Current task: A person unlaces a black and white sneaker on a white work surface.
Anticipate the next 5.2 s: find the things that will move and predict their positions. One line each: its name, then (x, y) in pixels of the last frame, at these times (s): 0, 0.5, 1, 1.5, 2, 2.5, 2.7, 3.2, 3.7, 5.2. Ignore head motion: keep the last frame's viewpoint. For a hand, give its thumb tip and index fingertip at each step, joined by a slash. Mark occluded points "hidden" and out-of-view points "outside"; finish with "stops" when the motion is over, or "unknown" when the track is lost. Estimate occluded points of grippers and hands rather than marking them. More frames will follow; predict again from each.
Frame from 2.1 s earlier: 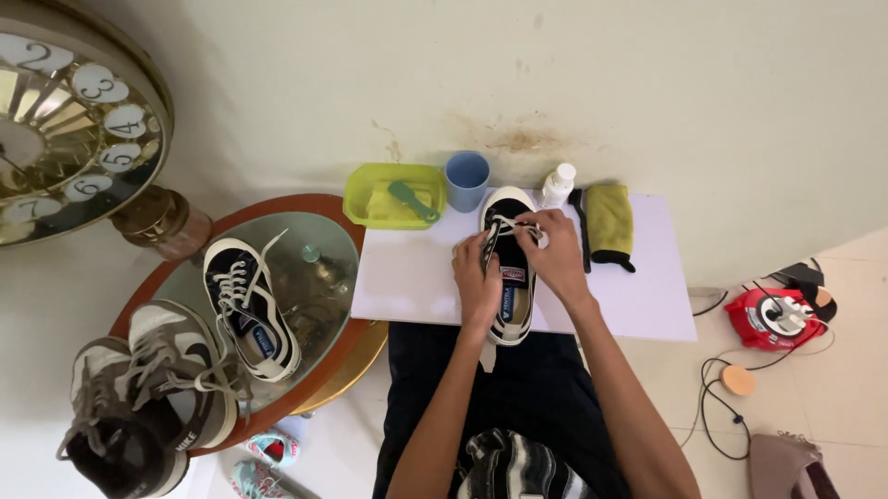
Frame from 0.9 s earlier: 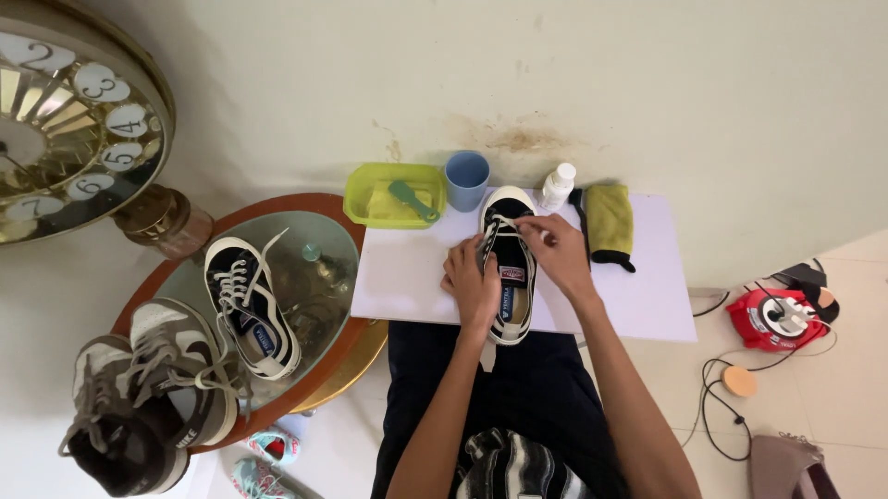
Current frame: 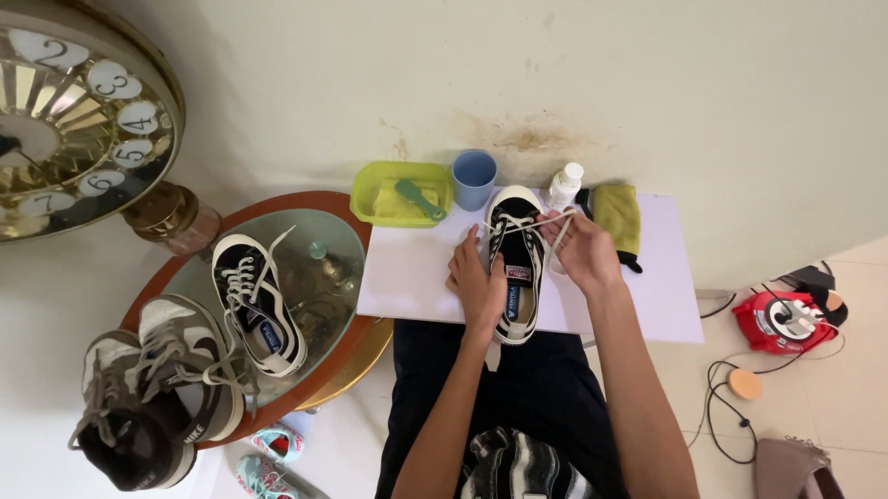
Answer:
white shoelace: (529, 225) (523, 227) (509, 223) stops
right hand: (573, 213)/(566, 211) (556, 218)/(548, 221) (519, 226)/(518, 203) (518, 226)/(520, 223) (514, 215)/(513, 210) (509, 230)/(513, 224) (512, 224)/(517, 223) (517, 231)/(520, 228) (513, 220)/(514, 219) (517, 230)/(513, 227)

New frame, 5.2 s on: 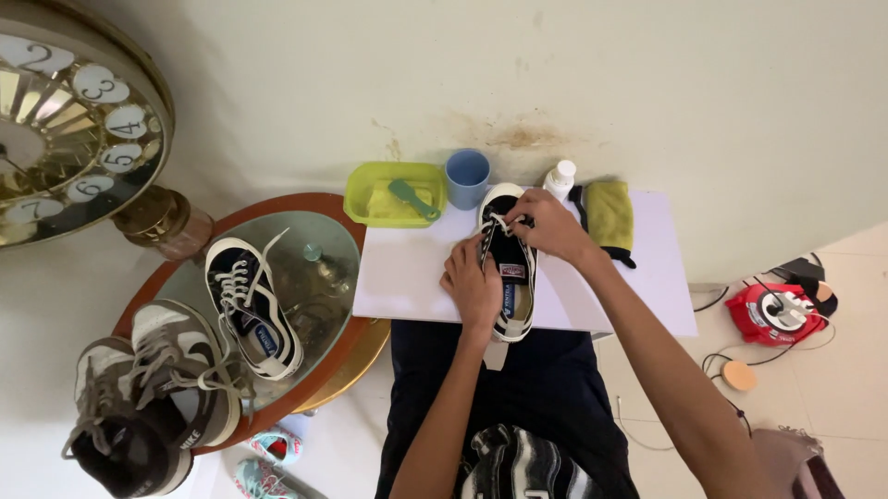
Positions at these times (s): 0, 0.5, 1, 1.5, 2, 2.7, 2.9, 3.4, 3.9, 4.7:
white shoelace: (502, 223) (508, 221) (510, 221) (524, 217) (522, 223) (520, 223) (524, 219) (521, 225) (521, 222) (509, 220)
left hand: (489, 257)/(486, 238) (485, 257)/(484, 236) (485, 257)/(486, 236) (486, 258)/(485, 236) (485, 255)/(486, 235) (487, 259)/(485, 236) (485, 258)/(485, 236) (486, 259)/(486, 237) (491, 262)/(481, 229) (507, 269)/(507, 261)
right hand: (512, 227)/(508, 224) (515, 206)/(515, 218) (521, 227)/(520, 221) (581, 208)/(570, 207) (538, 219)/(536, 228) (533, 231)/(529, 226) (557, 197)/(552, 196) (535, 235)/(540, 224) (510, 240)/(511, 203) (530, 239)/(523, 211)

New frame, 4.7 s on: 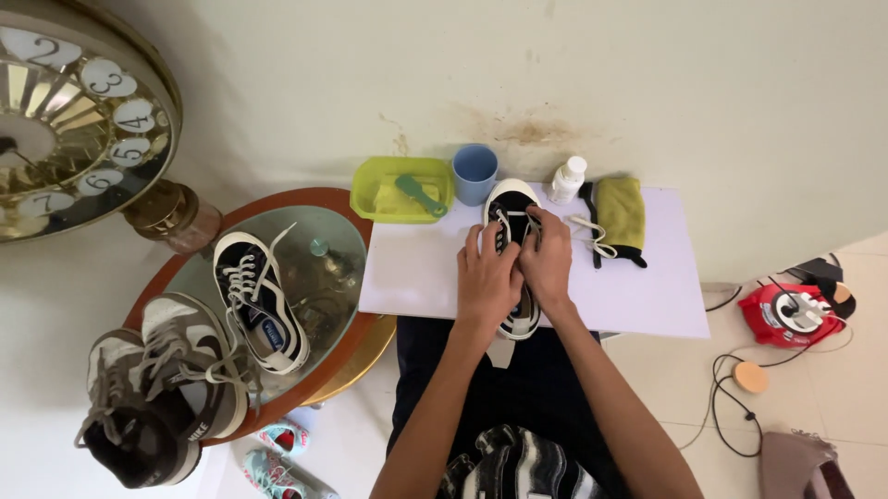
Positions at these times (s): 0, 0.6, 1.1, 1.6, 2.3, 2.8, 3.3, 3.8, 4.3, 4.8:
white shoelace: (516, 218) (523, 237) (512, 248) (518, 243) (518, 243) (518, 243) (535, 220) (529, 227) (531, 225) (525, 231)
left hand: (513, 267)/(513, 259) (529, 295)/(522, 306) (471, 254)/(471, 250) (411, 226)/(414, 217) (424, 226)/(424, 217) (422, 237)/(422, 227) (535, 251)/(536, 240) (526, 225)/(533, 228) (530, 225)/(532, 225) (510, 248)/(506, 245)
right hand: (537, 237)/(530, 208) (539, 238)/(528, 210) (541, 237)/(527, 210) (553, 236)/(534, 215) (547, 236)/(526, 213) (556, 231)/(535, 212) (552, 234)/(545, 208) (550, 233)/(552, 213) (547, 230)/(548, 220) (548, 231)/(547, 224)

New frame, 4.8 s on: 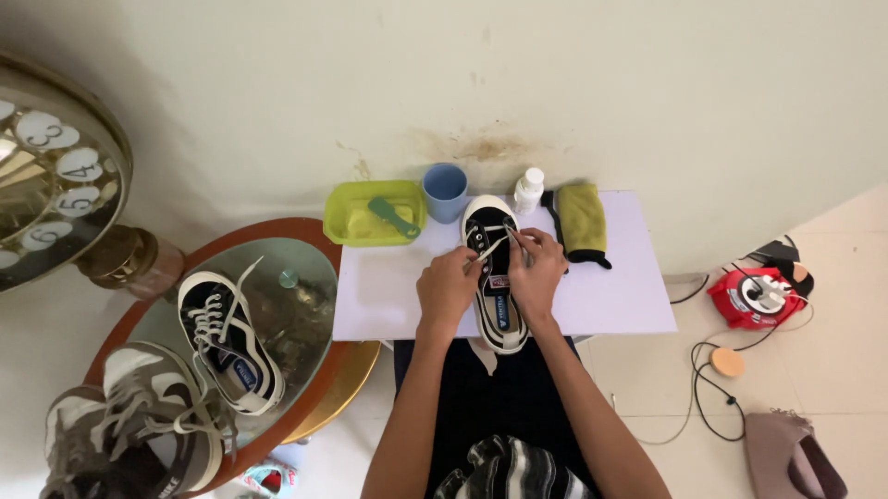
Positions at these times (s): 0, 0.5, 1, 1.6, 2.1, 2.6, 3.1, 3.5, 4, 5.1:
white shoelace: (490, 244) (486, 241) (478, 242) (489, 230) (486, 231) (501, 230) (493, 243) (495, 238) (501, 236) (507, 226)
left hand: (477, 262)/(474, 259) (458, 245)/(468, 246) (483, 258)/(469, 241) (483, 276)/(478, 231) (481, 281)/(475, 234) stops
right hand: (512, 242)/(511, 235) (515, 248)/(495, 228) (501, 249)/(489, 219) (490, 231)/(498, 235) (488, 227)/(494, 245) (499, 237)/(514, 227) (492, 251)/(500, 253) (501, 218)/(511, 246) (507, 247)/(514, 248) (508, 241)/(526, 242)

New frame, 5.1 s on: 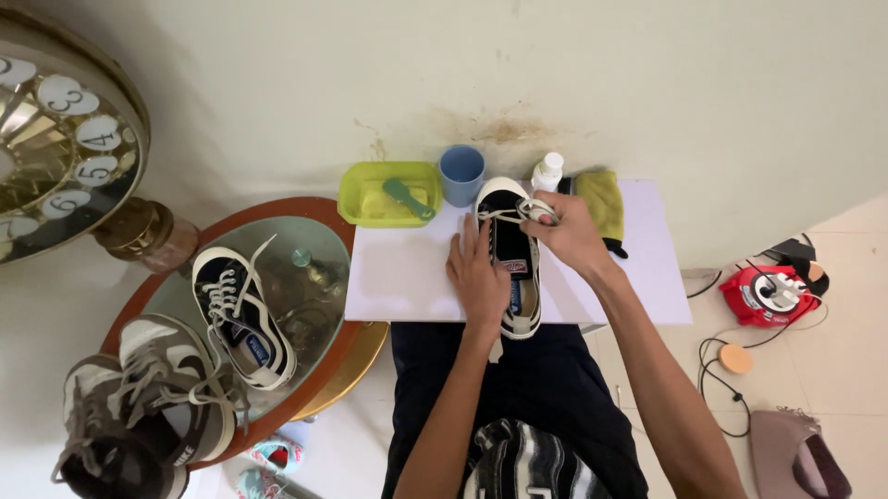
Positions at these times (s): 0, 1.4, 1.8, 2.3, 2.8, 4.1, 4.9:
white shoelace: (526, 212) (527, 204) (532, 197) (524, 203) (520, 212) (528, 211) (502, 211)
right hand: (526, 228)/(545, 229) (516, 212)/(529, 201) (530, 210)/(526, 194) (527, 212)/(524, 193) (527, 222)/(520, 212) (536, 213)/(529, 205) (509, 232)/(510, 227)

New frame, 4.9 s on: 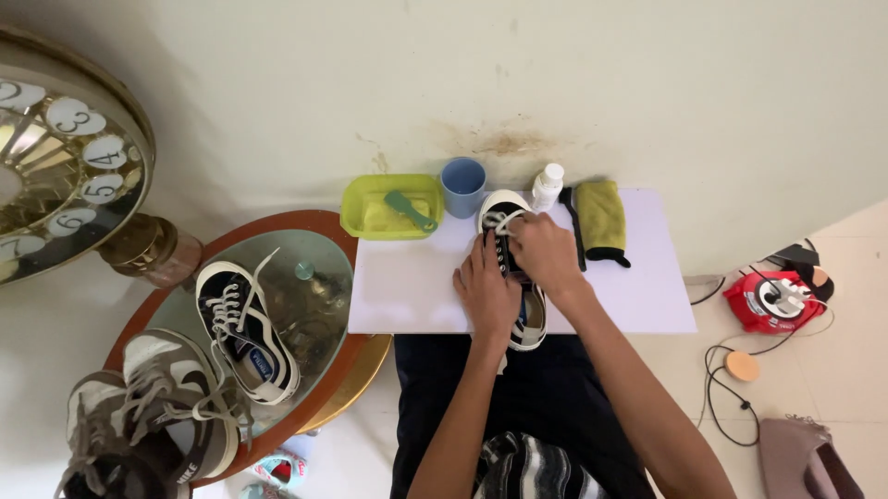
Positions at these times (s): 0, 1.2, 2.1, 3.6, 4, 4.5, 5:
white shoelace: (504, 220) (495, 216) (536, 241) (561, 229) (566, 216) (570, 204) (577, 204)
left hand: (503, 276)/(492, 234) (511, 216)/(508, 194) (523, 213)/(534, 232) (557, 199)/(548, 161) (513, 221)/(508, 195) (505, 240)/(503, 207) (503, 244)/(493, 212)
right hand: (511, 241)/(512, 236) (504, 217)/(497, 220) (550, 206)/(511, 209) (568, 199)/(551, 196) (566, 206)/(570, 183) (569, 215)/(569, 210) (508, 247)/(517, 212)

